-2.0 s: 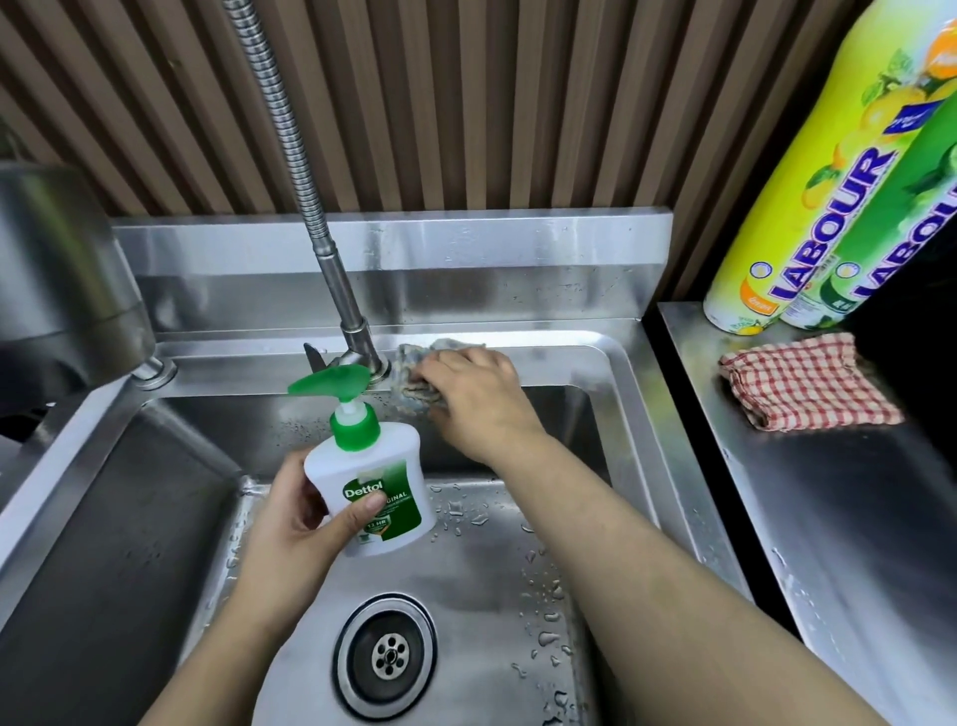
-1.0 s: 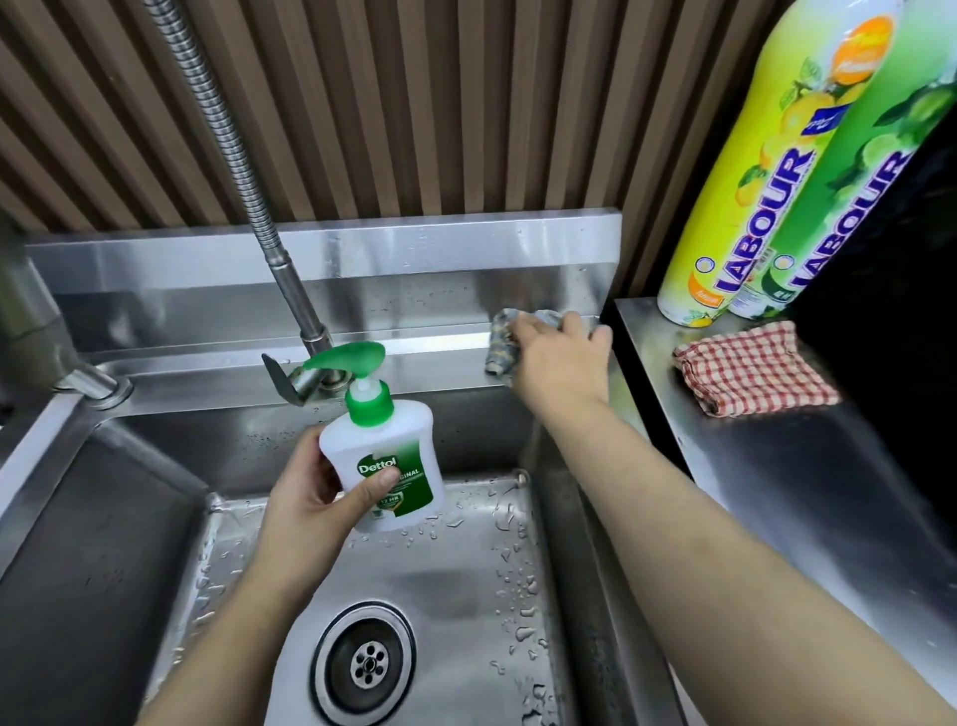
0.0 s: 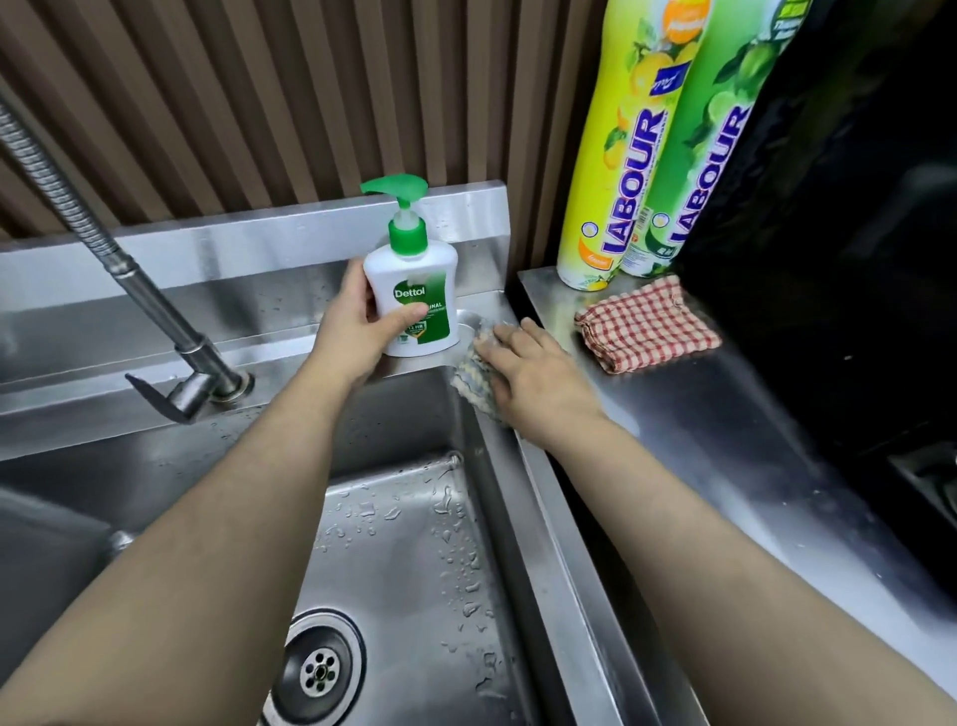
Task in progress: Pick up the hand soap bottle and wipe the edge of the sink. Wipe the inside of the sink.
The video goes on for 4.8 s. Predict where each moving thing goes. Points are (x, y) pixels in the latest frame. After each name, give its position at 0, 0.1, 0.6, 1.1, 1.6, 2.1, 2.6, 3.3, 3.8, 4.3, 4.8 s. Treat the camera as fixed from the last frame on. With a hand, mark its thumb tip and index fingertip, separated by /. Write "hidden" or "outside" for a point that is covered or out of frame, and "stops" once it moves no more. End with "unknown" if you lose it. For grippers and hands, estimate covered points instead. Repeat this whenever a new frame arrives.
grey rag: (478, 374) (488, 399) (489, 434) (572, 672) outside outside outside outside outside outside outside
left hand: (429, 308)/(400, 259) (431, 309)/(400, 258) (411, 410)/(414, 372) (549, 546)/(565, 476) (588, 583)/(612, 504) outside/(697, 702) outside outside unknown
right hand: (491, 376)/(482, 344) (491, 424)/(493, 392) (501, 442)/(496, 402) (590, 723)/(593, 633) outside/(642, 723) outside outside outside outside outside unknown

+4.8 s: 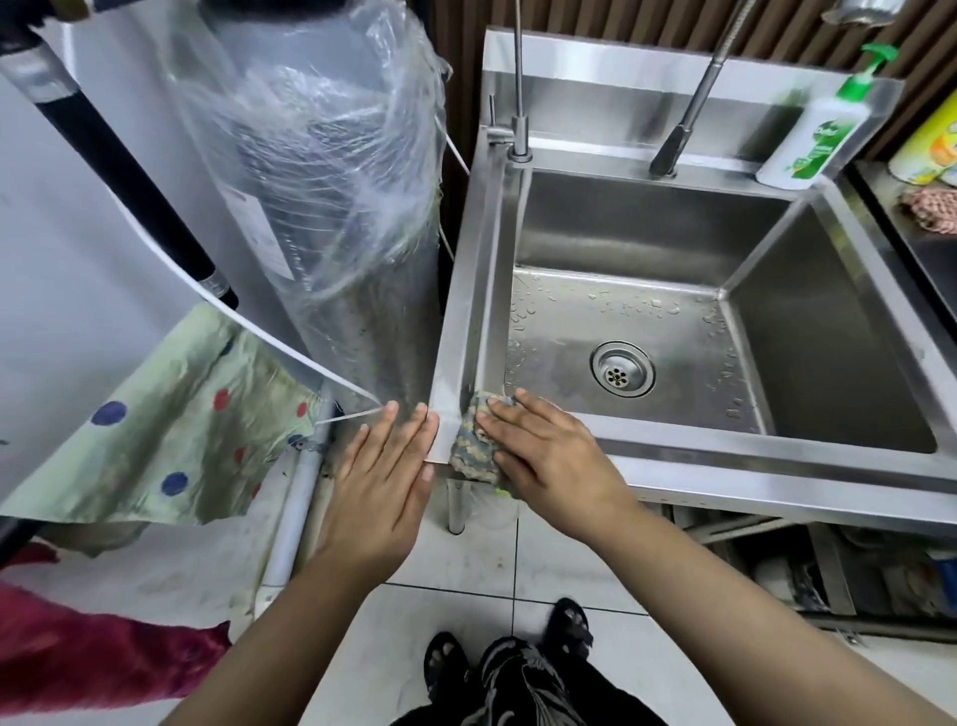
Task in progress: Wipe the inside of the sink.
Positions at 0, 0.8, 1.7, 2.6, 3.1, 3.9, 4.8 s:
grey rag: (481, 439) (479, 249) (505, 150) (606, 120) (618, 120) (630, 118) (517, 271)
left hand: (425, 462)/(433, 414) (473, 367)/(489, 340) (524, 217)/(511, 200) (544, 167)/(528, 169) (535, 176)/(523, 166) (534, 176)/(524, 170) (522, 192)/(510, 181)
right hand: (497, 447)/(482, 415) (480, 279)/(459, 251) (504, 177)/(493, 155) (599, 160)/(615, 139) (600, 156)/(624, 139) (611, 161)/(633, 144) (512, 301)/(509, 274)

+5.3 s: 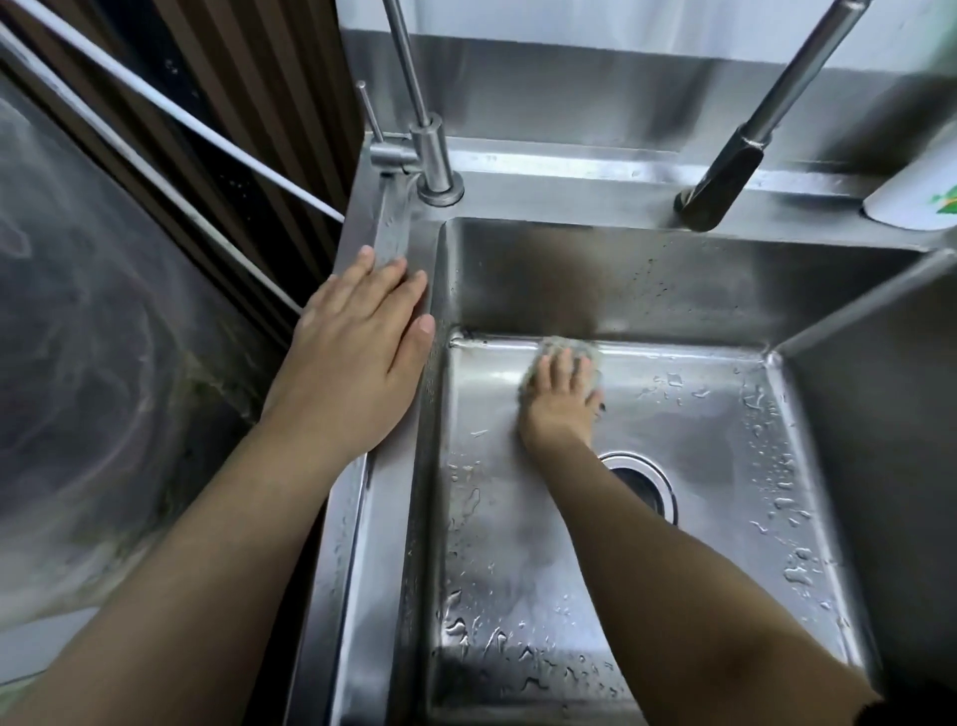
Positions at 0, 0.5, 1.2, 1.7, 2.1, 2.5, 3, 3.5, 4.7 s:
grey rag: (561, 367) (603, 388) (537, 479) (505, 558) (535, 698) outside (660, 652) (666, 642) (835, 677)
left hand: (428, 314)/(418, 267) (427, 318)/(415, 268) (374, 627)/(358, 520) (373, 705)/(358, 586) (383, 710)/(367, 591) (690, 719)/(671, 598) (628, 721)/(658, 703) (641, 710)/(687, 689) (821, 724)/(848, 706)
right hand: (536, 386)/(551, 343) (613, 391)/(601, 358) (554, 469)/(537, 426) (524, 533)/(502, 511) (581, 694)/(540, 667) (795, 718)/(768, 609) outside outside outside

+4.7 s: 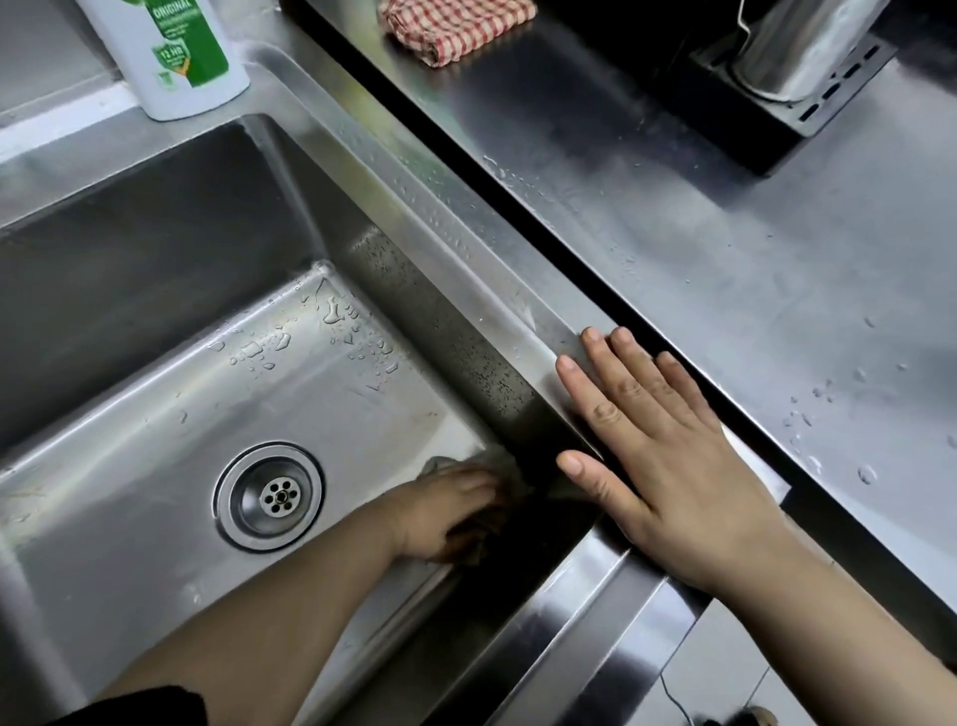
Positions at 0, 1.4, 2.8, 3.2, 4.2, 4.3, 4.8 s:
grey rag: (476, 491) (326, 301) (417, 451) (303, 339) (284, 357) (335, 354) (304, 420)
left hand: (487, 531)/(506, 497) (350, 295)/(328, 265) (444, 483)/(448, 434) (321, 329)/(303, 296) (301, 342)/(273, 317) (361, 360)/(346, 326) (337, 432)/(324, 389)
right hand: (562, 440)/(561, 356) (395, 277)/(386, 218) (390, 271)/(382, 220) (389, 271)/(379, 218) (387, 273)/(375, 212) stops

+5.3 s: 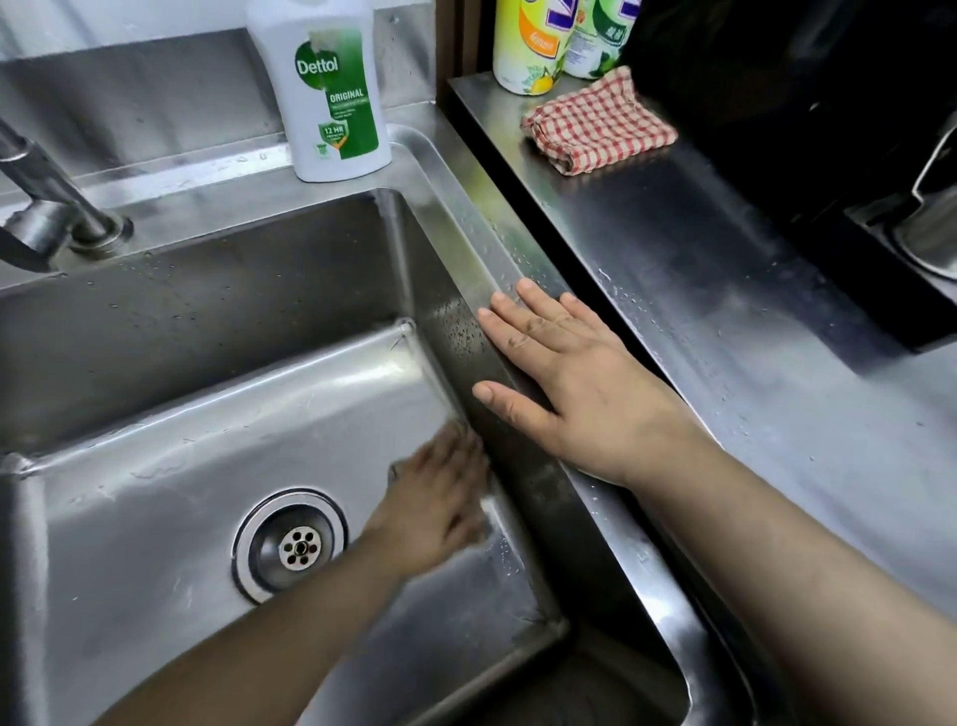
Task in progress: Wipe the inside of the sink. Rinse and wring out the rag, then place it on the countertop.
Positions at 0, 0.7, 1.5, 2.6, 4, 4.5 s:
grey rag: (437, 472) (324, 516) (156, 625) (191, 587) (225, 579) (218, 572)
steel faucet spray head on flexible hose: hidden outside outside (91, 512) (74, 527) (74, 527)
steel faucet lever handle: (18, 250) (18, 250) (18, 250) (18, 250) hidden outside
left hand: (482, 518)/(479, 460) (318, 486)/(313, 441) (141, 552)/(160, 521) (147, 519)/(196, 500) (189, 518)/(246, 496) (181, 512)/(228, 502)

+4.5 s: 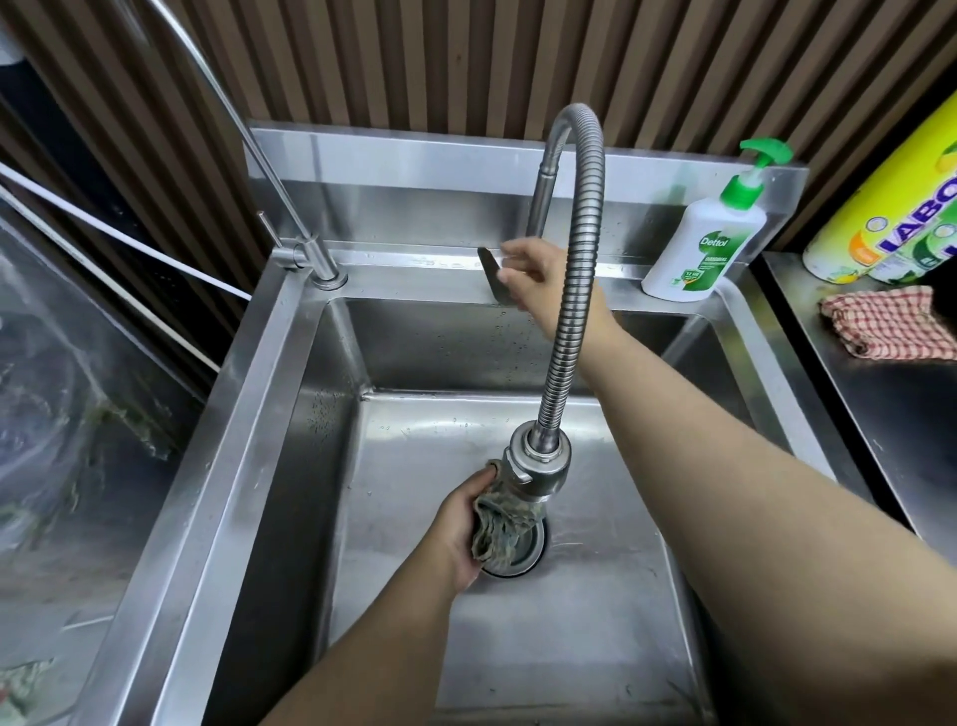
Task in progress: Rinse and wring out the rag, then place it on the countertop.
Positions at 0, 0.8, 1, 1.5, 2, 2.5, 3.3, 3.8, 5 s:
grey rag: (507, 524) (501, 536) (499, 534) (497, 533) (499, 523) (514, 518) (506, 519) (497, 497) (536, 484)
left hand: (500, 473)/(525, 481) (498, 491)/(524, 500) (497, 507)/(500, 505) (496, 515)/(485, 512) (475, 434)/(478, 434) (463, 262)/(491, 266) (496, 477)/(521, 501) (487, 467)/(520, 483) (519, 453)/(556, 476)
right hand: (500, 273)/(498, 264) (487, 515)/(486, 513) (496, 540)/(502, 517) (506, 530)/(502, 521) (516, 529)/(511, 513) (527, 520)/(521, 493) (514, 506)/(530, 457) (537, 525)/(552, 422) unknown

